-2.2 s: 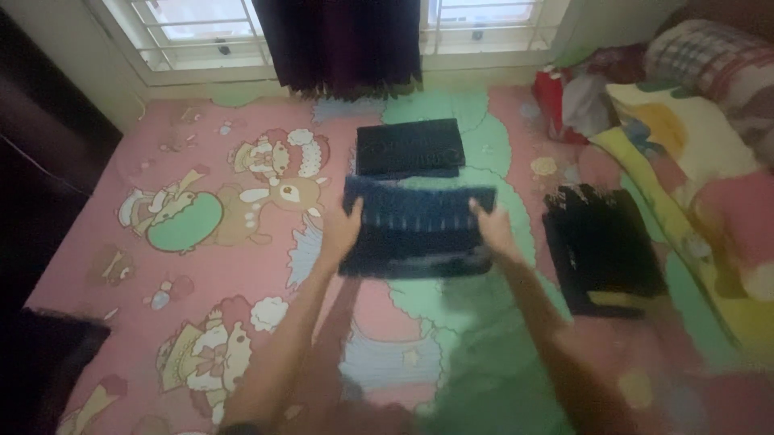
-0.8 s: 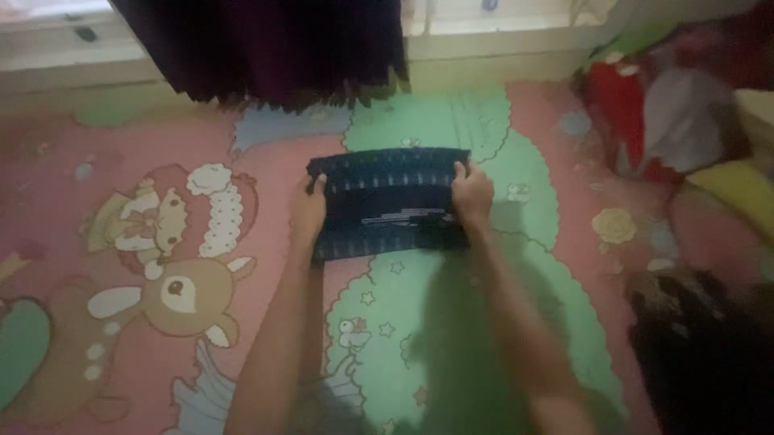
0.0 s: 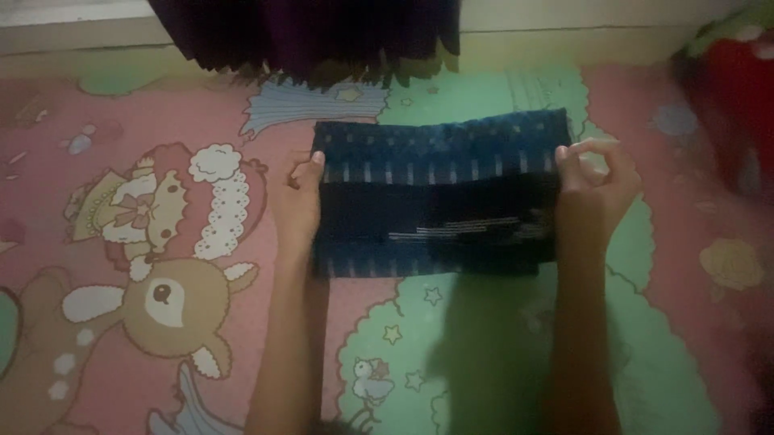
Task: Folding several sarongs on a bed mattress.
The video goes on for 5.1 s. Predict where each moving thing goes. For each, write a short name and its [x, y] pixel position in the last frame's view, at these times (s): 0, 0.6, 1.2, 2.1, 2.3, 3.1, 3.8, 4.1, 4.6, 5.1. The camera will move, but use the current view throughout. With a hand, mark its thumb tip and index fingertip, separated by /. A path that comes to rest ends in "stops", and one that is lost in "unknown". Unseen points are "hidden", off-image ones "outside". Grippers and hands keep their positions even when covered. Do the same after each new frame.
blue patterned sarong: [438, 197] [421, 218] stops
black sarong with gold pattern: outside outside outside outside outside outside outside [741, 430] outside outside
left hand: [319, 157]/[321, 162] [396, 188]/[388, 154] [365, 191]/[353, 159] [363, 184]/[351, 152] [363, 173]/[345, 140] outside/[351, 386] outside outside outside outside
right hand: [561, 149]/[570, 158] [482, 180]/[484, 147] [494, 185]/[515, 151] [483, 176]/[504, 146] [504, 169]/[526, 142] outside/[538, 412] outside outside outside outside

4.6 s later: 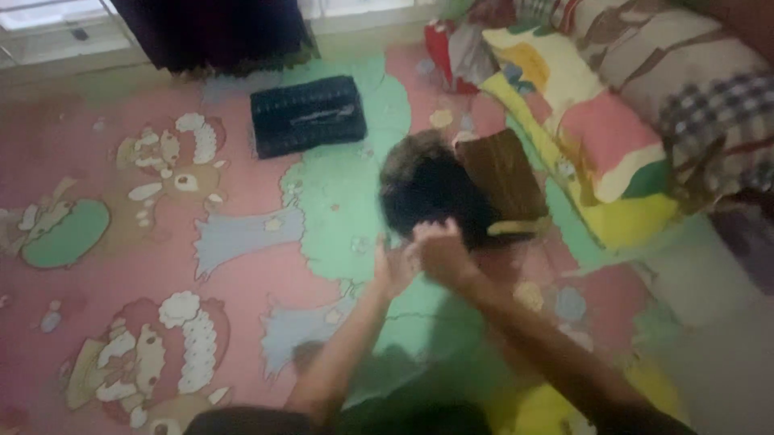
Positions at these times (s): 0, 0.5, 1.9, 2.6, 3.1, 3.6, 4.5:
black sarong with gold pattern: [433, 193] [370, 275] [334, 298] [329, 297] [330, 296] [337, 297] [337, 296]
left hand: [383, 233]/[418, 234] [296, 285]/[313, 283] [226, 296]/[211, 286] [250, 313]/[226, 301] [239, 310]/[221, 300] [226, 310]/[218, 304] [271, 281]/[255, 258]
right hand: [422, 243]/[424, 239] [357, 367]/[355, 338] [370, 252]/[384, 246] [366, 274]/[370, 274] [377, 268]/[379, 277] [415, 266]/[429, 257] [367, 253]/[370, 225]

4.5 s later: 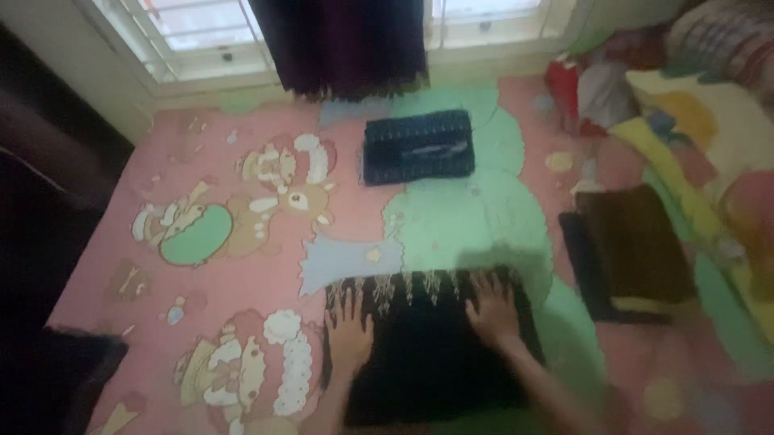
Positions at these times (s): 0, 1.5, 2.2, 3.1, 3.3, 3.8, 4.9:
black sarong with gold pattern: [429, 344] [429, 344] [432, 339] [465, 255] [555, 236] [462, 254] [360, 321]
left hand: [369, 316]/[357, 290] [410, 430]/[430, 373] [359, 356]/[369, 337] [336, 156]/[339, 140] [436, 214]/[436, 181] [371, 323]/[353, 292] [315, 376]/[301, 348]
right hand: [468, 303]/[473, 273] [472, 414]/[454, 387] [484, 344]/[492, 340] [678, 153]/[673, 136] [731, 84]/[725, 74] [426, 82]/[432, 78] [411, 304]/[418, 277]

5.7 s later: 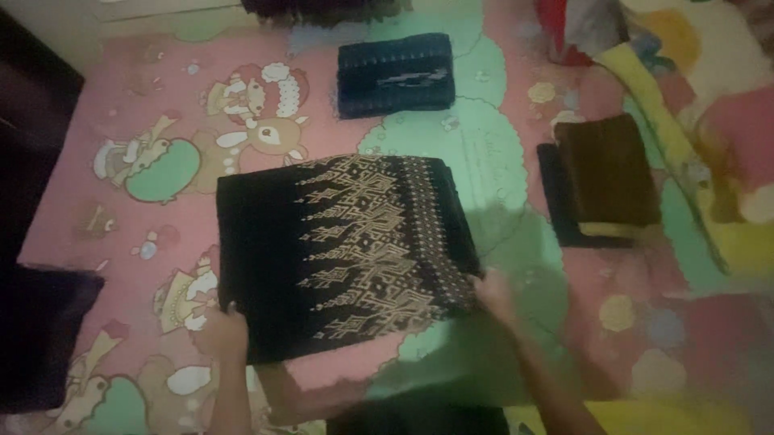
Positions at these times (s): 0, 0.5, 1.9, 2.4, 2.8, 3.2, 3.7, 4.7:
left hand: [232, 305]/[214, 316] [281, 296]/[257, 280] [360, 265]/[331, 244] [345, 268]/[333, 246] [343, 270]/[328, 249] [344, 282]/[330, 257] [319, 295]/[298, 273] [291, 296]/[269, 275]
right hand: [472, 277]/[476, 282] [492, 298]/[501, 296] [329, 236]/[319, 214] [408, 205]/[418, 181] [442, 236]/[458, 212] [417, 275]/[425, 253] [467, 263]/[482, 238] [435, 260]/[448, 234]

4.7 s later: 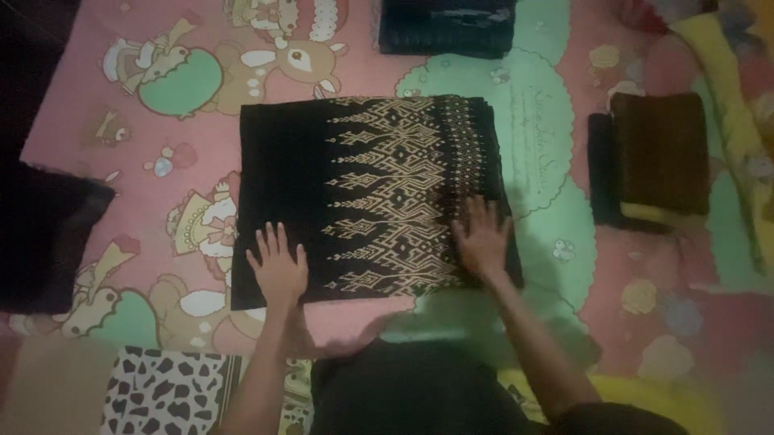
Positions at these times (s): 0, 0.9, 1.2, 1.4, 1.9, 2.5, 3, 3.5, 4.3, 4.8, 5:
left hand: [300, 247]/[278, 223] [251, 246]/[218, 243] [239, 258]/[220, 259] [233, 267]/[223, 264] [235, 268]/[232, 271] [235, 267]/[231, 269] [340, 251]/[324, 226] [339, 251]/[323, 226] [350, 229]/[325, 207] [302, 203]/[266, 195] [366, 189]/[348, 159]
right hand: [453, 224]/[470, 198] [473, 219]/[500, 201] [486, 215]/[506, 208] [485, 220]/[508, 222] [510, 221]/[515, 224] [517, 227]/[516, 225] [414, 269]/[415, 245] [470, 237]/[486, 211] [401, 237]/[404, 206] [453, 203]/[473, 182] [411, 196]/[420, 170]

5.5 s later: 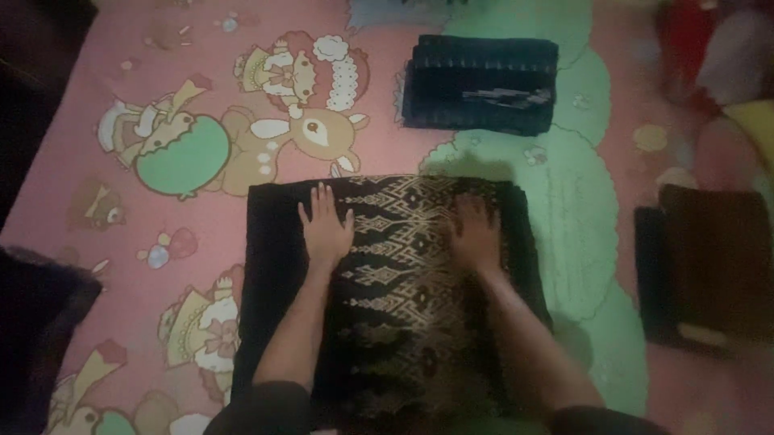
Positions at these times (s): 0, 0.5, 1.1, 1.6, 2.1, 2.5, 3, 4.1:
left hand: [350, 212]/[326, 186] [329, 175]/[299, 157] [235, 279]/[220, 259] [322, 339]/[295, 308] [315, 385]/[302, 352] [301, 403]/[275, 374] [354, 423]/[367, 390] outside/[267, 412]
right hand: [443, 224]/[459, 196] [481, 175]/[493, 150] [496, 196]/[514, 173] [453, 319]/[475, 293] [515, 359]/[531, 327] [530, 363]/[553, 336] [442, 430]/[436, 390] [595, 379]/[588, 367]

